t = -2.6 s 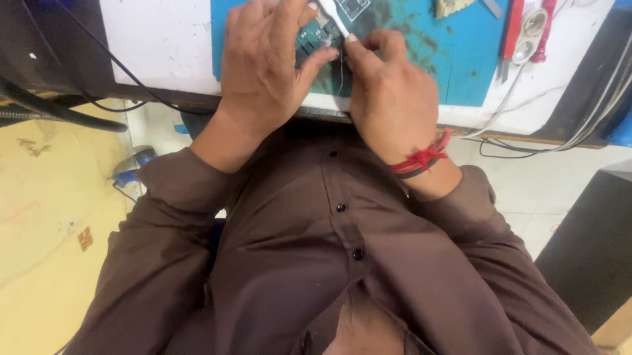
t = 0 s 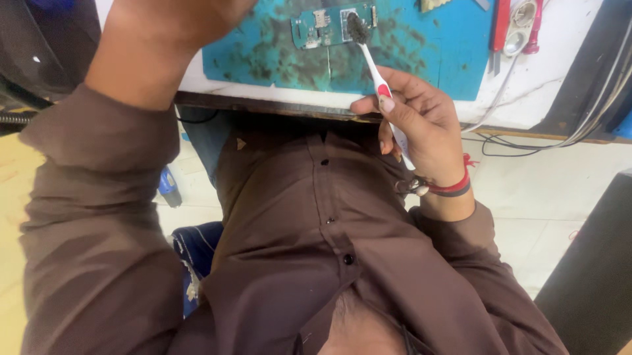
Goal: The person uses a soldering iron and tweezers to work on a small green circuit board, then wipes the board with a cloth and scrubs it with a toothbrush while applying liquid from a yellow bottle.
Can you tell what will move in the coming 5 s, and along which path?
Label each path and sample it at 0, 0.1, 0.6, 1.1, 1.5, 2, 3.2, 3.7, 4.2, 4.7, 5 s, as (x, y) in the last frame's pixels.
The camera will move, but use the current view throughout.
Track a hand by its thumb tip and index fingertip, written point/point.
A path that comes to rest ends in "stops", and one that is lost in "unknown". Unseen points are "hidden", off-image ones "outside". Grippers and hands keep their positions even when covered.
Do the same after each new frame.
white and red toothbrush: (383, 93) (383, 92) (379, 96) (378, 93) (389, 86) (381, 67) (361, 65) (360, 62) (409, 30) (406, 26) (397, 26)
small green circuit board: (334, 27) (334, 27) (334, 27) (334, 27) (334, 27) (334, 27) (343, 20) (351, 22) stops
right hand: (386, 98)/(373, 70) (386, 99)/(372, 70) (380, 103)/(368, 74) (382, 101)/(368, 73) (400, 89)/(382, 69) (389, 83)/(384, 58) (376, 99)/(361, 49) (380, 108)/(367, 66) (426, 60)/(405, 44) (422, 38)/(392, 38) (427, 35)/(393, 30)

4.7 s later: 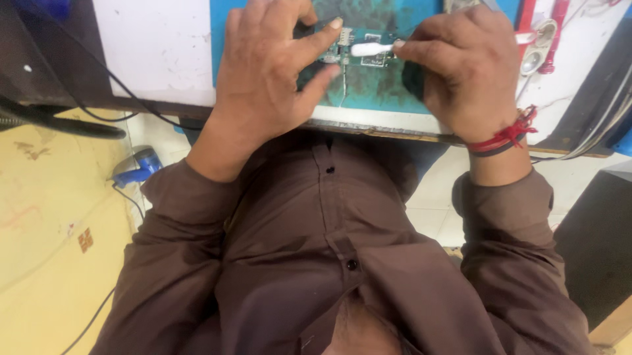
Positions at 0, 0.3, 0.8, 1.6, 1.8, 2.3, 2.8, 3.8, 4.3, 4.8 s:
white and red toothbrush: (415, 47) (405, 47) (404, 39) (423, 40) (429, 36) (443, 73) (403, 56) (400, 53) (399, 60) (402, 76)
small green circuit board: (355, 46) (356, 45) (354, 54) (358, 47) (359, 46) (357, 42) (354, 56) (356, 68) (363, 67) (359, 62)
left hand: (329, 75)/(331, 31) (334, 87)/(331, 32) (338, 88)/(334, 29) (338, 87)/(334, 32) (339, 85)/(335, 30) (336, 81)/(324, 38) (352, 81)/(342, 40) (353, 91)/(354, 52) stops
right hand: (429, 60)/(400, 59) (435, 56)/(402, 52) (428, 51)/(402, 47) (448, 57)/(423, 60) (449, 62)/(422, 56) (453, 87)/(439, 81) (420, 85)/(403, 60) (410, 79)/(389, 48) (410, 90)/(393, 63) (407, 92)/(388, 62)

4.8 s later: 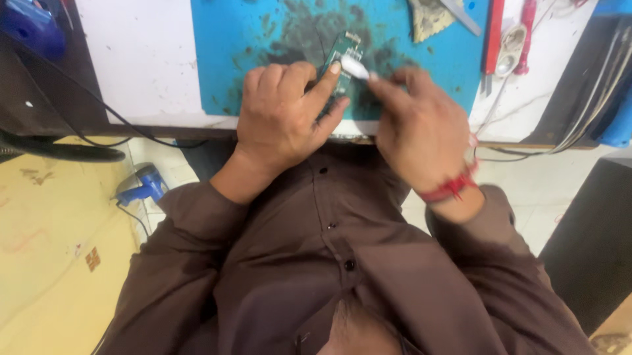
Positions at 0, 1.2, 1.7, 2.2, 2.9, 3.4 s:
white and red toothbrush: (380, 84) (356, 71) (400, 69) (376, 52) (348, 83) (361, 86)
small green circuit board: (338, 73) (341, 71) (337, 76) (324, 76) (323, 78) (317, 71)
left hand: (338, 99)/(334, 67) (338, 103)/(332, 78) (335, 101)/(327, 62) (339, 122)/(322, 73) (324, 102)/(283, 34) (323, 98)/(279, 31)
right hand: (387, 98)/(366, 71) (368, 103)/(347, 69) (391, 76)/(388, 60) (371, 63)/(370, 37) (358, 89)/(342, 81) (355, 88)/(339, 78)

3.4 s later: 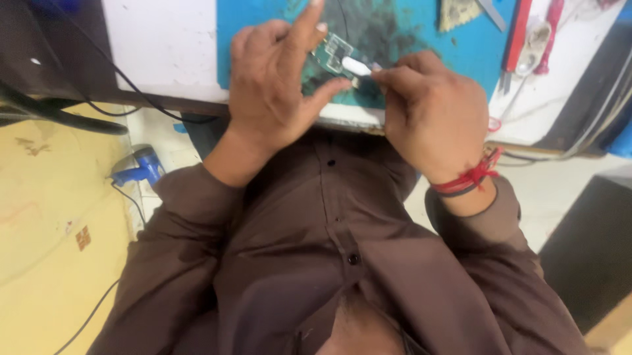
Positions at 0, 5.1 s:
white and red toothbrush: (385, 79) (370, 106)
right hand: (378, 80)/(363, 68) (366, 115)/(363, 80)

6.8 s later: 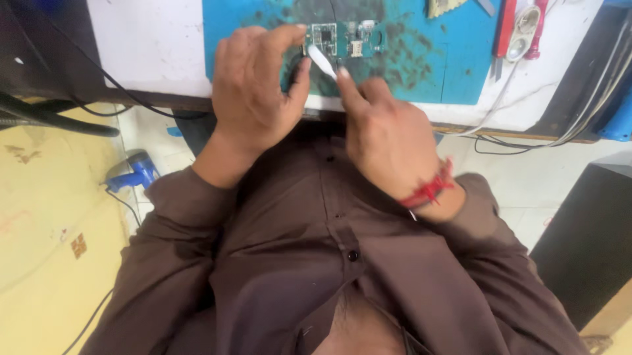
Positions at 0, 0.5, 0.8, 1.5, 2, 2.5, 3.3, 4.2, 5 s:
white and red toothbrush: (344, 84) (340, 51) (329, 51) (332, 51) (362, 54) (398, 5) (399, 65) (396, 51) (404, 56)
small green circuit board: (343, 39) (336, 41) (341, 37) (347, 39) (344, 43) (336, 70) (346, 50) (352, 52) (353, 53)
left hand: (300, 63)/(296, 37) (298, 64)/(296, 38) (300, 62)/(299, 39) (301, 64)/(300, 50) (301, 61)/(300, 52) (306, 69)/(306, 51) (336, 96)/(335, 3) (341, 96)/(342, 16) (346, 97)/(346, 12)
right hand: (359, 104)/(348, 65) (357, 98)/(346, 50) (351, 101)/(341, 50) (352, 101)/(341, 43) (371, 93)/(362, 32) (408, 56)/(407, 20) (400, 72)/(389, 66) (391, 58)/(368, 49) (408, 70)/(390, 62)

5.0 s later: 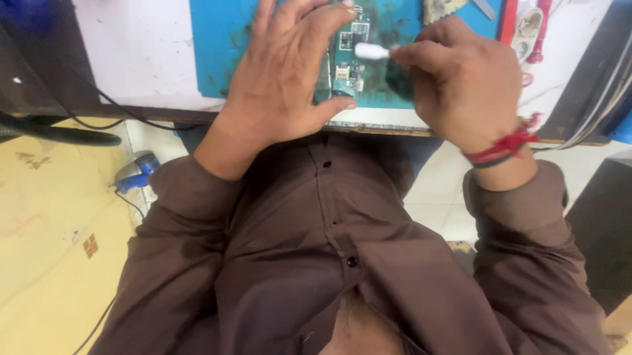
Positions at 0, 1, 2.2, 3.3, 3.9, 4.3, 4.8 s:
white and red toothbrush: (403, 56) (381, 73) (385, 83) (371, 90) (393, 79) (399, 81) (371, 78)
small green circuit board: (350, 56) (344, 50) (346, 52) (343, 54) (347, 52) (338, 49) (340, 48)
left hand: (345, 100)/(340, 15) (344, 98)/(335, 19) (339, 97)/(331, 21) (341, 100)/(331, 19) (346, 101)/(335, 18) (347, 97)/(321, 8) (346, 96)/(323, 5)
right hand: (408, 70)/(388, 62) (390, 79)/(378, 74) (381, 87)/(368, 82) (372, 90)/(363, 86) (409, 91)/(393, 88) (405, 98)/(401, 82) (381, 103)/(369, 75)

